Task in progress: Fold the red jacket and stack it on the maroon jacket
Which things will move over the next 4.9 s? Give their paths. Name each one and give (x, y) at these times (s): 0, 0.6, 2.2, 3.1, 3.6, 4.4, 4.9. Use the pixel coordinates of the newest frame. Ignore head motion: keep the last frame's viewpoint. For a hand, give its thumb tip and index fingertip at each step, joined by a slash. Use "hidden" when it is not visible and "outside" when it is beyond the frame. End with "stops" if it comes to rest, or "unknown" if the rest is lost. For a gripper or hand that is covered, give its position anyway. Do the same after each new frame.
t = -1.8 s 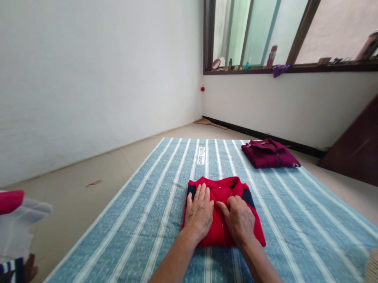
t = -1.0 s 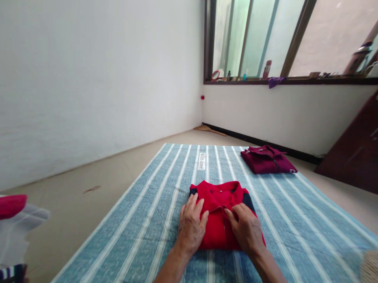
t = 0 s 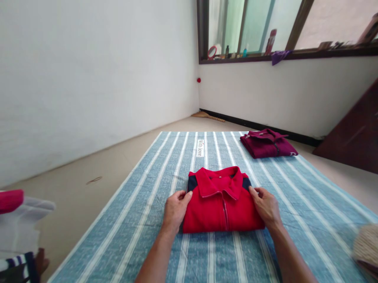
left hand: (192, 192)/(191, 194) (191, 208)/(193, 207) unknown

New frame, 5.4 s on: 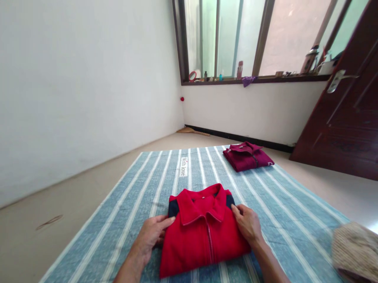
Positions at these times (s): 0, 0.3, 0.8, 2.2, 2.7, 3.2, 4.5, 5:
red zip jacket with navy shoulders: (203, 230) (203, 230) (205, 230) (205, 223) (206, 223) (206, 222) (205, 230) (204, 229)
right hand: (233, 205)/(232, 216) (232, 205)/(232, 216) (233, 205)/(234, 217) (235, 201)/(235, 213) (234, 201)/(236, 215) (233, 201)/(236, 214) (227, 216)/(231, 224) (228, 213)/(226, 221)

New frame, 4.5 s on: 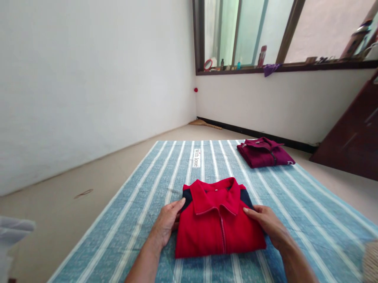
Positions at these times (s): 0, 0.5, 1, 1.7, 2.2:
red zip jacket with navy shoulders: (218, 219) (216, 218) (224, 199) (266, 136) (265, 144)
left hand: (188, 201)/(190, 204) (189, 201)/(189, 203) (200, 191)/(193, 184) (242, 129)/(241, 130) (252, 142)/(250, 144)
right hand: (241, 209)/(243, 217) (241, 206)/(239, 213) (253, 197)/(247, 194) (284, 132)/(283, 130) unknown

